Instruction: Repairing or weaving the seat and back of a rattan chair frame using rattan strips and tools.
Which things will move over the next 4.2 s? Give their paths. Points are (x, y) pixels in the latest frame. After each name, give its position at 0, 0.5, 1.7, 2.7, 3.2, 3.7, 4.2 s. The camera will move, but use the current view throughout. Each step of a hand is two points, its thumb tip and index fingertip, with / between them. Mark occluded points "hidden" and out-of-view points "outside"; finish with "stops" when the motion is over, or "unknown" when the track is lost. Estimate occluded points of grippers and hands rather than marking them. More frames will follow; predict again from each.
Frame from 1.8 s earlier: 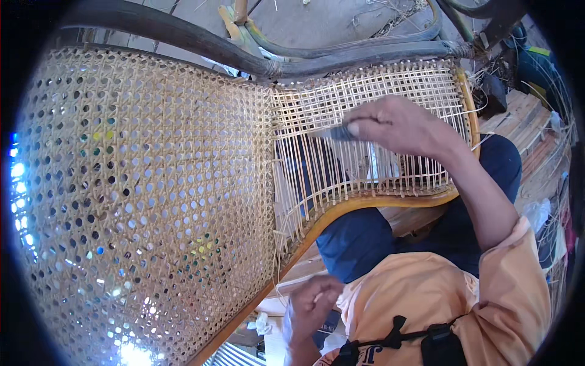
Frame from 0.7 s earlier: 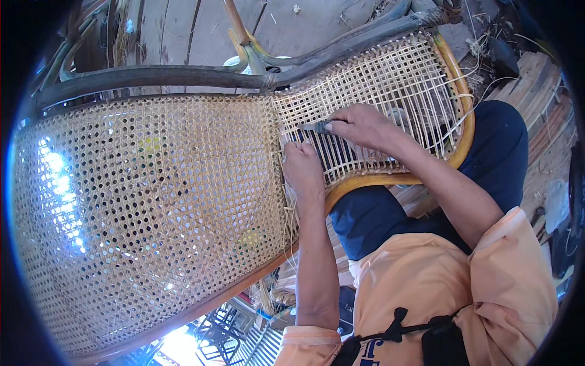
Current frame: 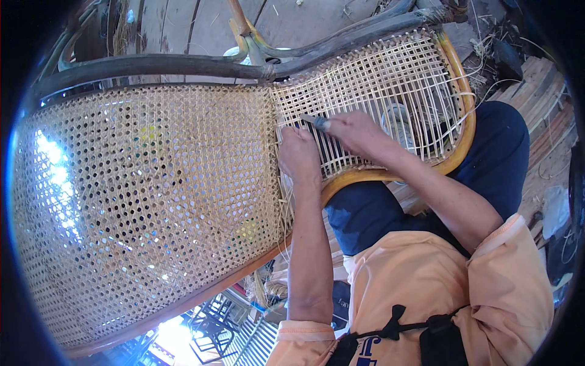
knife with dark handle: (320, 123) (341, 115) (369, 105) (363, 93) (441, 57) (449, 47) (466, 41)
left hand: (301, 129)/(297, 136) (327, 139)/(324, 139) (344, 132)/(332, 116) (360, 167)/(357, 161) (381, 125)/(377, 108) (386, 125)/(374, 104) (387, 125)/(375, 101)
right hand: (325, 126)/(332, 136) (351, 115)/(352, 116) (378, 108)/(389, 110) (365, 80)/(385, 89) (457, 72)/(455, 55) (462, 76)/(467, 62) (474, 67)/(487, 57)

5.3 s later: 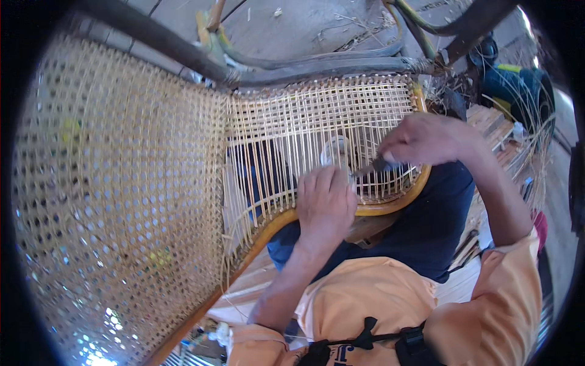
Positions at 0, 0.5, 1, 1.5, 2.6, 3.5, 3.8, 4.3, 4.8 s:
knife with dark handle: (377, 165) (359, 166) (353, 142) (407, 96) (425, 134) (425, 138) (420, 134) (416, 120) (401, 156)
left hand: (350, 190)/(344, 173) (345, 210)/(347, 200) (349, 212)/(349, 199) (372, 179)/(371, 164) (385, 175)/(378, 156) (392, 183)/(393, 176) (391, 182)/(392, 174) (395, 182)/(393, 162) (405, 199)/(404, 188)
right hand: (391, 156)/(389, 152) (371, 154)/(365, 153) (364, 135)/(361, 130) (424, 119)/(425, 102) (445, 131)/(440, 116) (438, 121)/(435, 117) (437, 122)/(435, 119) (432, 109)/(432, 110) (415, 127)/(422, 131)

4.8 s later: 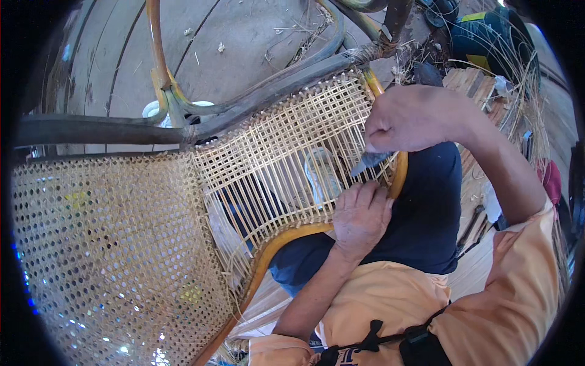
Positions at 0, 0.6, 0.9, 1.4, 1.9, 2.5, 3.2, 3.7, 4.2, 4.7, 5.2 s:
knife with dark handle: (368, 160) (352, 166) (327, 140) (370, 115) (384, 112) (472, 124) (478, 168) (492, 170) stops
black-handled scissors: hidden hidden hidden hidden hidden hidden (452, 242) (450, 233) (466, 275) (469, 212) (440, 161)
left hand: (387, 200)/(383, 190) (387, 207)/(386, 196) (388, 207)/(387, 199) (385, 204)/(385, 198) (381, 205)/(382, 199) (379, 187)/(379, 177) (367, 135)/(366, 116) (332, 172)/(329, 157) (341, 176)/(339, 164) (376, 84)/(375, 74) (395, 101)/(387, 100)
right hand: (371, 129)/(384, 128) (359, 142)/(368, 139) (336, 126)/(342, 120) (385, 112)/(387, 108) (397, 93)/(400, 95) (480, 147)/(475, 132) (477, 188)/(482, 175) (446, 239)/(453, 231) (470, 264)/(465, 257) (454, 179)/(449, 193) (393, 122)/(419, 152)

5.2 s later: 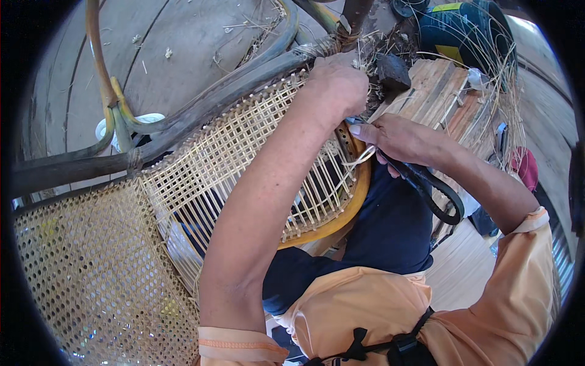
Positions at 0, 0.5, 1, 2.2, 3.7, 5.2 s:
black-handled scissors: (408, 170) (409, 173) (438, 229) (430, 254) hidden hidden
thin stick with white tip: hidden hidden hidden hidden (347, 73) (338, 123)
left hand: (355, 99)/(346, 99) (358, 103)/(355, 98) (448, 174)/(440, 163) (289, 194)/(289, 186) (321, 120)/(319, 110) (325, 116)/(323, 110)
right hand: (351, 127)/(383, 157) (351, 124)/(381, 156) (436, 219)/(441, 217) (472, 82)/(479, 84) (349, 96)/(349, 96) (348, 135)/(348, 148)

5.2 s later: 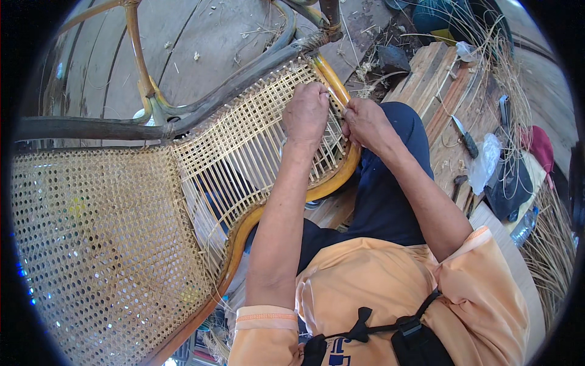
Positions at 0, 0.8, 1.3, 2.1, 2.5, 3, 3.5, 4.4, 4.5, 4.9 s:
thin stick with white tip: (335, 100) (339, 101) (337, 101) (338, 98) (338, 101) (340, 107) (340, 65) (331, 64) (369, 51) (440, 64)
right hand: (344, 110)/(346, 121) (351, 115)/(353, 116) (348, 111)/(351, 114) (347, 107)/(346, 119) (349, 112)/(352, 120) (347, 111)/(347, 121) (341, 86)/(344, 80) (333, 91)/(337, 84) (347, 75)/(349, 72) (417, 78)/(412, 77)

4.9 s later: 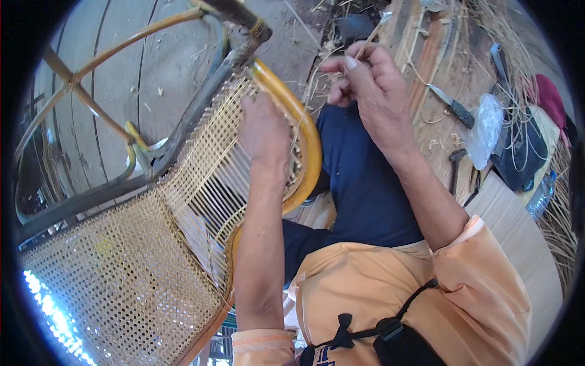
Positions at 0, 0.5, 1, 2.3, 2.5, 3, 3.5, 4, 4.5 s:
thin stick with white tip: (376, 29) (452, 9) hidden hidden hidden hidden hidden hidden hidden
translucent plastic bag: (484, 130) (484, 130) (484, 130) (484, 130) (484, 130) (484, 130) (484, 130) (474, 122) (460, 123)
left hand: (268, 109)/(265, 106) (261, 112)/(262, 107) (257, 127)/(253, 123) (264, 107)/(263, 103) (264, 108)/(264, 105) (270, 122)/(269, 112) (267, 167)/(256, 147) (324, 205)/(326, 188) (332, 214)/(339, 199)
right hand: (349, 60)/(344, 60) (458, 16)/(459, 15) (367, 10)/outside (272, 76)/(285, 77) (301, 53)/(305, 54) (443, 80)/(441, 82) (502, 113)/(496, 108) (449, 148)/(454, 139) (467, 127)/(467, 119)

